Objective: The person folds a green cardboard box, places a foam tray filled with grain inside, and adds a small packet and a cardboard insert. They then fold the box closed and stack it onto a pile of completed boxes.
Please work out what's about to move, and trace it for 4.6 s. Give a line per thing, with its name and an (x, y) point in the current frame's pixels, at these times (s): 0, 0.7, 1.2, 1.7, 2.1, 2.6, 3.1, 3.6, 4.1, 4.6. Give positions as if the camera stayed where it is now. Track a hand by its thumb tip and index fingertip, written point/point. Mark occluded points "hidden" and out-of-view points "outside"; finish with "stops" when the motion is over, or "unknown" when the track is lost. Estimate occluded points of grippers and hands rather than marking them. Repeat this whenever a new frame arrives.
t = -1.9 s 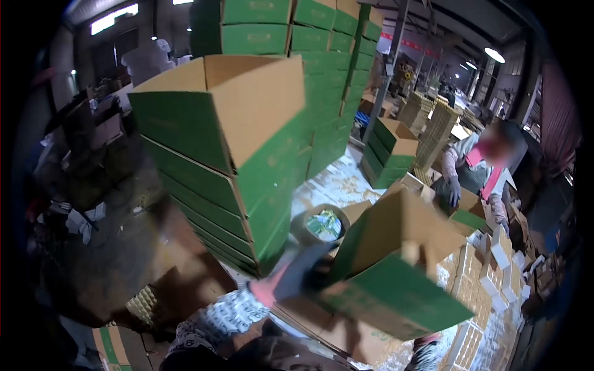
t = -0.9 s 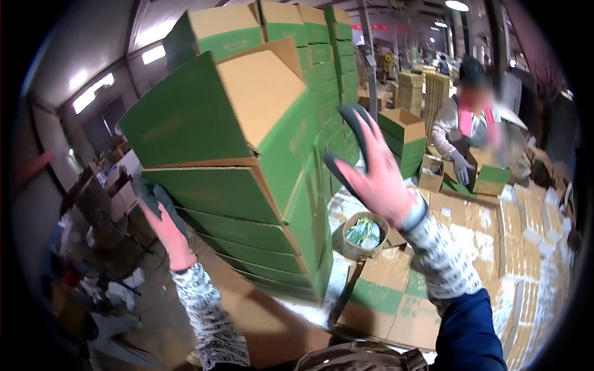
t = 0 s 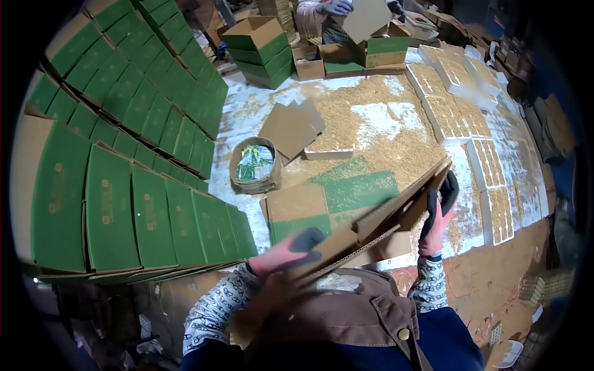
green cardboard box: (357, 234) (356, 205) (317, 212) (297, 229) (305, 228) (309, 214) (273, 213) (343, 223) (328, 220) (328, 220)
white foam tray of grain: (329, 134) hidden hidden (330, 134) (371, 131) (403, 134) (347, 204) (348, 227) (324, 218) (324, 218)
cardboard insert sheet: (288, 130) (288, 130) (288, 130) (288, 130) (288, 130) (288, 130) (288, 130) (288, 130) (287, 134) (343, 128)
left hand: (312, 256)/(316, 230) (321, 225)/(303, 197) (260, 223)/(257, 206) (255, 233)/(244, 221) (255, 232)/(243, 225) (256, 218)/(255, 213) (287, 199)/(287, 193) (294, 224)/(282, 202) (258, 211)/(255, 202) (258, 173)/(249, 162)
right hand: (433, 191)/(448, 174) (394, 148)/(402, 124) (384, 249)/(390, 222) (333, 141)/(330, 152) (390, 135)/(405, 133) (429, 155)/(431, 145) (396, 220)/(393, 187) (380, 231)/(390, 207) (300, 133)/(314, 116) (362, 129)/(360, 122)

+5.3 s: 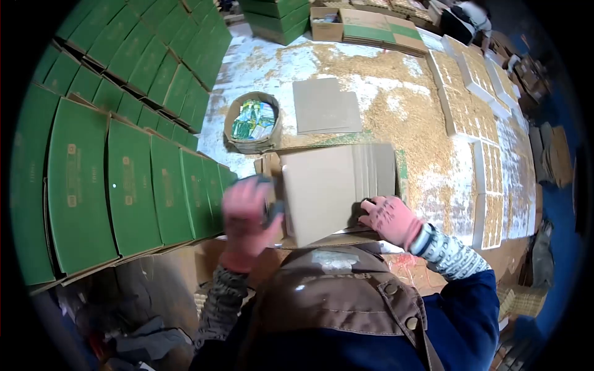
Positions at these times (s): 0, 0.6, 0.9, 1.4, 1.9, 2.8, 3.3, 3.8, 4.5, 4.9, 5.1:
green cardboard box: (31, 190) (31, 190) (31, 190) (31, 190) (31, 190) (104, 180) (59, 229) (51, 212) (34, 204) (28, 215) (28, 215)
green cardboard box: (334, 197) (334, 195) (334, 176) hidden hidden (21, 183) hidden hidden hidden hidden hidden
cardboard insert sheet: (336, 190) (337, 194) (339, 158) hidden hidden hidden hidden hidden hidden hidden hidden
stack of green boxes: (139, 190) (139, 190) (139, 190) (139, 190) (139, 190) (172, 201) (128, 218) (117, 213) (104, 200) stops
left hand: (275, 211)/(266, 187) (299, 213)/(281, 180) (268, 202)/(282, 192) unknown
right hand: (375, 226)/(364, 220) (369, 187)/(372, 178) (382, 163)/(378, 154) unknown

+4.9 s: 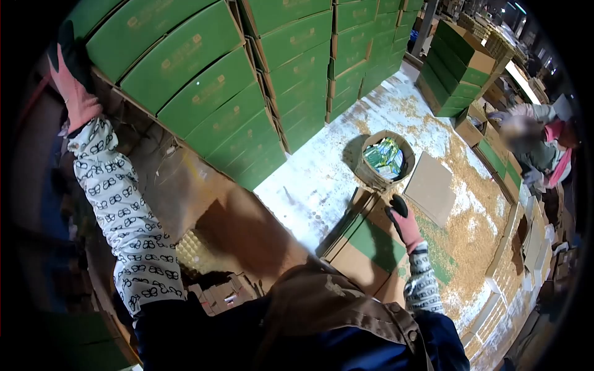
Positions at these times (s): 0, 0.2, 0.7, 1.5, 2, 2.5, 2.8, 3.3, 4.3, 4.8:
green cardboard box: (381, 255) (381, 255) (381, 255) (381, 255) (381, 255) (381, 255) (458, 322) (466, 361) (460, 322) (425, 292)
right hand: (387, 211)/(391, 198) (386, 243)/(396, 219) (427, 269)/(450, 262) (436, 315)/(453, 306) (445, 323)/(460, 315) (450, 317)/(463, 310) (474, 332)/(480, 326) (495, 343)/(503, 335) (463, 343)/(463, 346) (453, 369)/outside

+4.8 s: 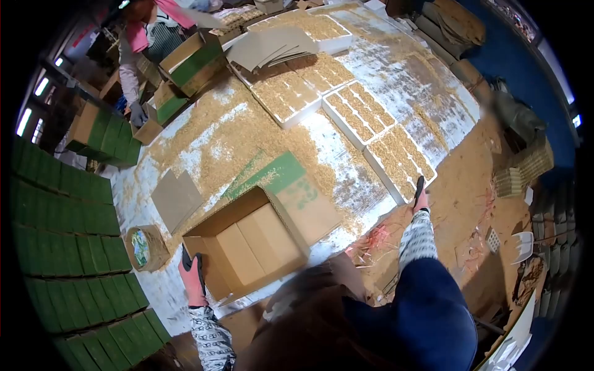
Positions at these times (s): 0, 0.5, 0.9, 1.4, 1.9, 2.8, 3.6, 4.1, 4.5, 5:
green cardboard box: (246, 246) (250, 237) (241, 244) (225, 254) (215, 255) (226, 262) (190, 282) (171, 292) stops
white foam tray of grain: (399, 162) (342, 179) (230, 234) (247, 248) (247, 248) hidden hidden hidden hidden hidden
cardboard insert sheet: (174, 200) (174, 200) (174, 200) (174, 200) (180, 189) (224, 262) hidden hidden hidden hidden
stack of green boxes: (116, 348) (116, 348) (116, 348) (116, 348) (116, 348) (116, 348) (103, 341) (111, 343) (122, 358) (117, 353)
left hand: (196, 257)/(189, 248) (196, 253)/(194, 249) (193, 263)/(187, 253) (175, 275)/(163, 260) (145, 255)/(140, 256) (194, 299)/(173, 292) (142, 359)/(141, 353) (148, 366)/(145, 358) (176, 367)/(174, 363) unknown
right hand: (415, 178)/(426, 180) (381, 220)/(380, 202) (251, 239)/(244, 215) (217, 229)/(224, 210) (188, 189)/(192, 170) (263, 280)/(249, 274) unknown

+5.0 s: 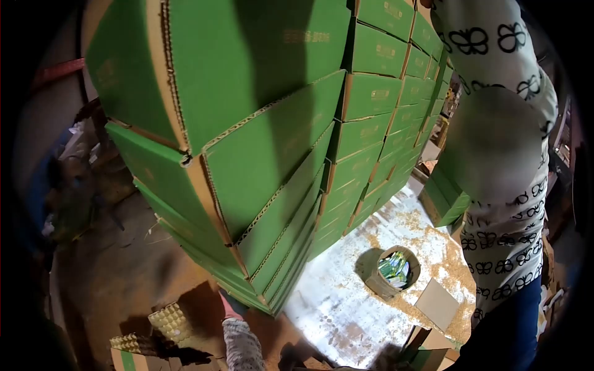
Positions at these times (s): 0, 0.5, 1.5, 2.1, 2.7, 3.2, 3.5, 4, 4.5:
green cardboard box: (256, 157) (290, 153) (250, 105) (259, 109) (269, 150) (273, 147) (260, 152) (243, 94) (222, 88)
green cardboard box: (229, 50) (294, 29) (248, 32) (260, 62) (270, 91) (278, 81) (265, 89) (244, 30) (228, 26)
stack of green boxes: (271, 235) (289, 236) (265, 187) (268, 191) (286, 207) (288, 206) (268, 206) (237, 194) (211, 195)

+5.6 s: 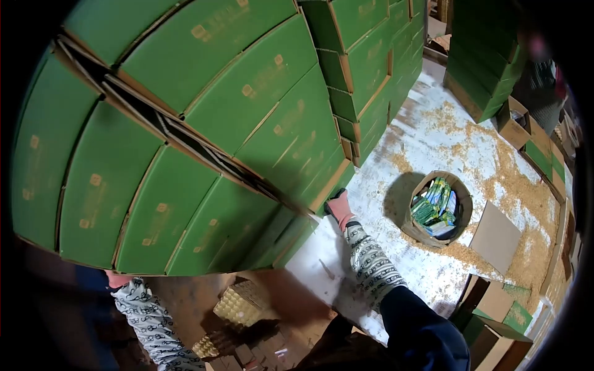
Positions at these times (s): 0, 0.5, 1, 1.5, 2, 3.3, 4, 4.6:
green cardboard box: (102, 185) (56, 148) (79, 136) (23, 206) (23, 206) hidden hidden hidden
green cardboard box: (497, 345) (497, 345) (497, 345) (497, 345) (485, 335) (495, 350) (520, 317) (522, 264)
cardboard insert sheet: (490, 361) (490, 361) (490, 361) (490, 361) (490, 361) (504, 351) (527, 324) (529, 276)
stack of green boxes: (200, 227) (162, 202) (197, 179) (221, 166) stops
round tub of packets: (437, 208) (437, 208) (437, 208) (437, 208) (437, 208) (437, 208) (438, 206) (412, 299)
left hand: (99, 255)/(106, 239) (99, 246)/(108, 230) (96, 221)/(105, 201) (125, 328)/(91, 307) (445, 343)/(442, 332) (492, 366)/(509, 347) (471, 240)/(466, 216) (435, 340)/(434, 320)
right hand: (328, 200)/(328, 195) (375, 159)/(374, 157) (370, 171)/(368, 161) (534, 316)/(537, 302) outside/(503, 362) (505, 355)/(516, 343) (526, 344)/(527, 331) (535, 301)/(531, 286)

